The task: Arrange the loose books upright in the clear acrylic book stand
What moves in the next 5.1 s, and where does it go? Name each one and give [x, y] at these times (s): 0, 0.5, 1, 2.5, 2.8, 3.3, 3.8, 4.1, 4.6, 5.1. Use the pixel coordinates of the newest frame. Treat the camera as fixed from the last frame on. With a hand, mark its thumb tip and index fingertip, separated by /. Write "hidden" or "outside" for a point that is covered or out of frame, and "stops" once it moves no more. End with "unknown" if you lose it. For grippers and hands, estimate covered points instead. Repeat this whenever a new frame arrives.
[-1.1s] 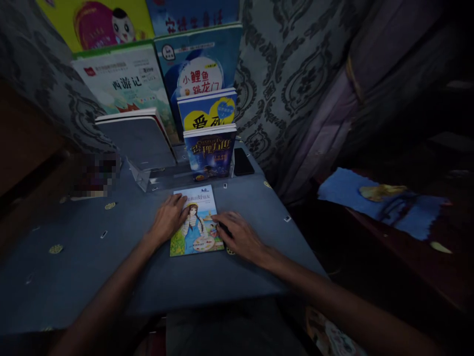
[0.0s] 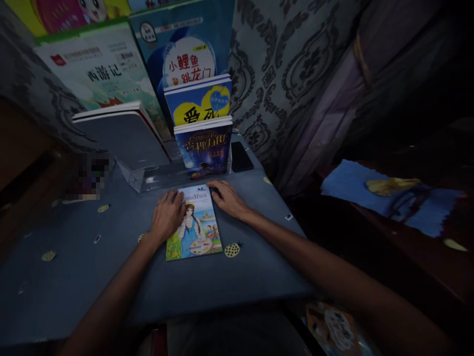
light blue book with a girl on the cover: [192, 222] [192, 221] [193, 219] [192, 220] [192, 220] [192, 219] [192, 220] [191, 221] [190, 220] [178, 218]
left hand: [184, 201]/[185, 196] [193, 199]/[200, 189] [209, 224]/[215, 216] [203, 250]/[218, 232] [207, 247]/[215, 233] [206, 246]/[215, 235] [203, 257]/[218, 242] [205, 256]/[217, 242] [186, 237]/[185, 226] [197, 230]/[192, 223]
right hand: [214, 193]/[204, 187] [215, 193]/[204, 186] [215, 193]/[204, 186] [215, 193]/[203, 187] [215, 194]/[204, 186] [215, 193]/[204, 186] [207, 203]/[202, 190] [211, 227]/[204, 208] [214, 247]/[205, 234] [174, 294]/[163, 275]

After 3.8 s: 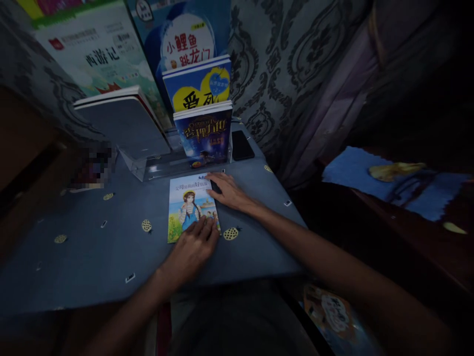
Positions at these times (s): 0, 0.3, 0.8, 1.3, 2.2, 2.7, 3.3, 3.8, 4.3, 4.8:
light blue book with a girl on the cover: [193, 207] [192, 207] [190, 206] [179, 204] [179, 204] [178, 203] [179, 202] [178, 207] [173, 215] [172, 213]
left hand: [203, 240]/[217, 226] [205, 239]/[217, 226] [187, 222]/[186, 212] [198, 215]/[193, 209] [200, 211]/[196, 210] [200, 212]/[197, 209] [186, 198]/[184, 199] [182, 185]/[178, 183] [177, 181]/[169, 195] [170, 176]/[162, 191]
right hand: [207, 190]/[202, 178] [211, 213]/[205, 195] [213, 230]/[205, 219] [176, 272]/[166, 255] [214, 234]/[204, 232] [216, 223]/[203, 216] [217, 217]/[208, 213] [218, 217]/[207, 214] [214, 215]/[207, 211] [203, 196]/[211, 182]

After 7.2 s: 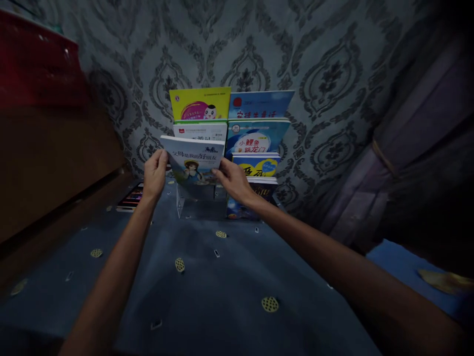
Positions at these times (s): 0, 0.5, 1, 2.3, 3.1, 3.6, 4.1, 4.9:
light blue book with a girl on the cover: [194, 169] [195, 170] [197, 170] [195, 178] stops
left hand: [168, 150]/[171, 160] [174, 156]/[177, 161] [180, 159]/[181, 157] [179, 172]/[177, 176] [183, 171]/[185, 150] stops
right hand: [212, 170]/[207, 165] [211, 172]/[207, 169] [212, 173]/[209, 170] [211, 183]/[210, 177] [210, 192]/[210, 185] [209, 191]/[208, 177] [208, 182]/[211, 165] [210, 181]/[209, 166]

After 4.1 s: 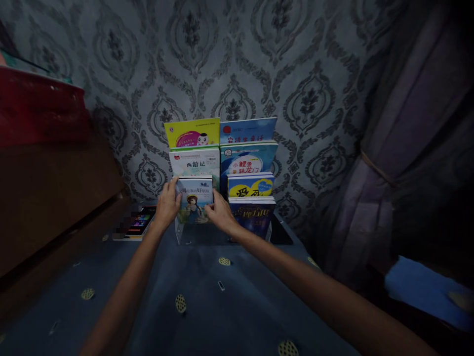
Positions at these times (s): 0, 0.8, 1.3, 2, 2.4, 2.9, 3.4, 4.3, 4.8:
red and black book with landmark photos: [136, 223] [136, 223] [136, 223] [136, 223] [136, 223] [136, 223] [132, 223] [133, 228] [134, 239]
left hand: [178, 194]/[178, 178] [179, 195]/[178, 178] [177, 199]/[176, 177] [177, 202]/[167, 180] [171, 209]/[168, 192] [173, 220]/[171, 203] [145, 237]/[136, 226] [133, 239]/[134, 233] [138, 254]/[141, 248]
right hand: [205, 206]/[207, 188] [207, 204]/[205, 189] [207, 207]/[205, 191] [207, 209]/[206, 193] [208, 211]/[206, 195] [209, 223]/[209, 205] [211, 277]/[203, 266] [210, 279]/[201, 276] [209, 279]/[200, 277]

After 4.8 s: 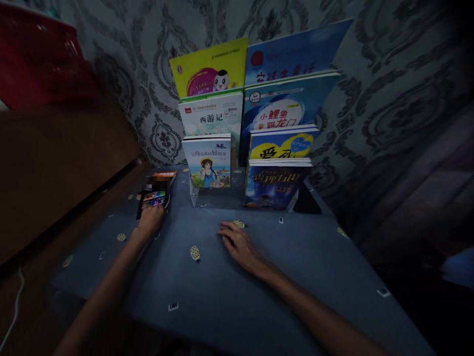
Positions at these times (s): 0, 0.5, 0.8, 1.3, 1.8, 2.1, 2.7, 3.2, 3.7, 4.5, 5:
red and black book with landmark photos: [153, 200] [177, 232] [185, 240] [204, 251] [254, 263] [258, 264] [260, 267] [264, 261] [268, 262] [270, 268] [262, 266]
left hand: [158, 212]/[161, 208] [198, 243]/[194, 249] [183, 229]/[182, 220] [186, 235]/[180, 231] [214, 252]/[214, 251] [215, 247]/[226, 234] [216, 247]/[224, 240] [227, 246]/[231, 237] [246, 281]/[265, 272] [236, 288]/[250, 278] [228, 285]/[238, 273]
right hand: [224, 237]/[215, 235] [223, 237]/[213, 233] [224, 237]/[214, 234] [225, 244]/[217, 240] [224, 264]/[215, 249] [227, 267]/[225, 243] [270, 268]/[268, 245] [280, 253]/[270, 234] [280, 251]/[270, 232] [299, 312]/[280, 284] [288, 294]/[279, 266]

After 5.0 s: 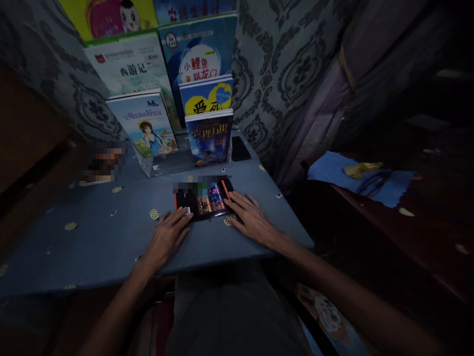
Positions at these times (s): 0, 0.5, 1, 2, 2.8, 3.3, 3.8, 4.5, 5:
red and black book with landmark photos: [204, 199] [207, 219] [206, 225] [192, 177] [207, 198] [207, 200] [205, 198] [205, 196] [196, 193]
left hand: [186, 226]/[193, 215] [190, 234]/[190, 207] [200, 252]/[203, 219] [181, 173]/[186, 175] [191, 188]/[191, 181] [191, 189]/[190, 182] [211, 203]/[223, 197] [224, 219]/[224, 212] [219, 195]/[213, 193]
right hand: [228, 215]/[222, 200] [223, 257]/[214, 241] [216, 258]/[209, 254] [217, 187]/[222, 182] [196, 195]/[188, 188] [214, 179]/[207, 173] [215, 179]/[208, 174] [218, 176]/[211, 170] [225, 168]/[218, 167]

